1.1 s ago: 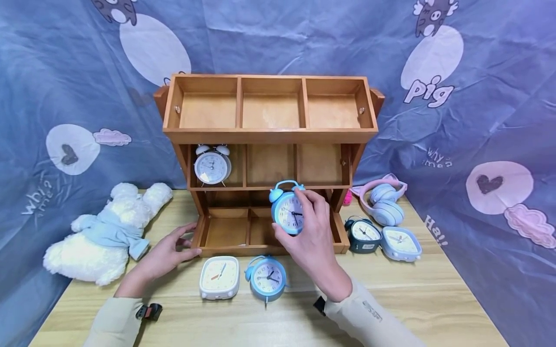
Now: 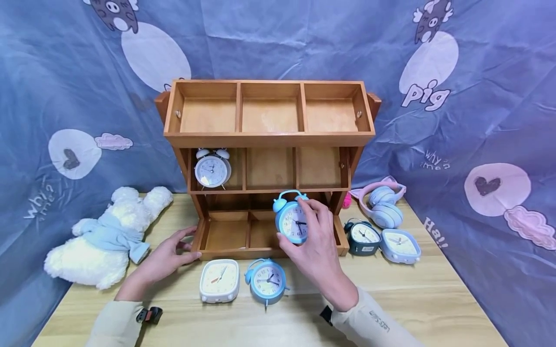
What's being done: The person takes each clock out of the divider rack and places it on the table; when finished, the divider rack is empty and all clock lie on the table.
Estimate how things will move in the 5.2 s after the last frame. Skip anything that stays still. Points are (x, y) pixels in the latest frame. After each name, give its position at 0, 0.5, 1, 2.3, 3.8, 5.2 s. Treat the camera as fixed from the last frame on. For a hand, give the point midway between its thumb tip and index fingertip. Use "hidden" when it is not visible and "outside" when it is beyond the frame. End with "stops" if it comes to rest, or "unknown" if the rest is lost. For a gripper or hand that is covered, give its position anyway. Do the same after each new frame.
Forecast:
blue twin-bell alarm clock: (295, 222) (294, 223) (299, 230) (308, 264) (308, 279) (307, 280)
right hand: (293, 219) (293, 220) (298, 227) (306, 261) (307, 279) (304, 270)

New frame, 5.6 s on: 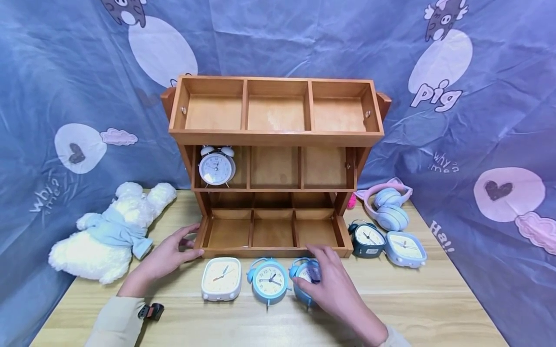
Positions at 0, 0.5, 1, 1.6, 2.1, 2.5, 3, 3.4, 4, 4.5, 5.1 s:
right hand: (305, 264) (286, 243) (259, 220) (249, 204) (234, 188) (227, 180) (221, 172) (218, 169) (214, 167) stops

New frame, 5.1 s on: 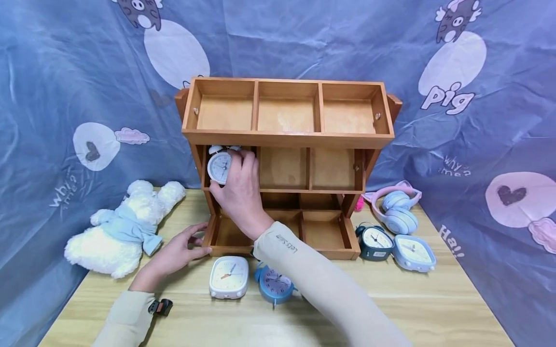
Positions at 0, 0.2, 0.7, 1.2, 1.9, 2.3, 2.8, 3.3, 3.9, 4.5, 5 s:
white twin-bell alarm clock: (222, 167) (221, 167) (223, 173) (228, 181) (249, 193) (258, 199) (271, 200) (287, 210) (299, 223) (315, 242) (335, 254)
right hand: (223, 167) (221, 166) (223, 174) (228, 181) (250, 193) (258, 200) (272, 201) (288, 212) (304, 224) (320, 244) (340, 257)

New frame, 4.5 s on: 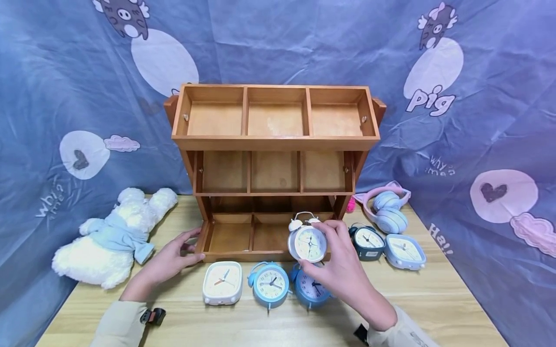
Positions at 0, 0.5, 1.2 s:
white twin-bell alarm clock: (308, 244) (328, 256) (348, 271)
right hand: (313, 246) (333, 258) (352, 273)

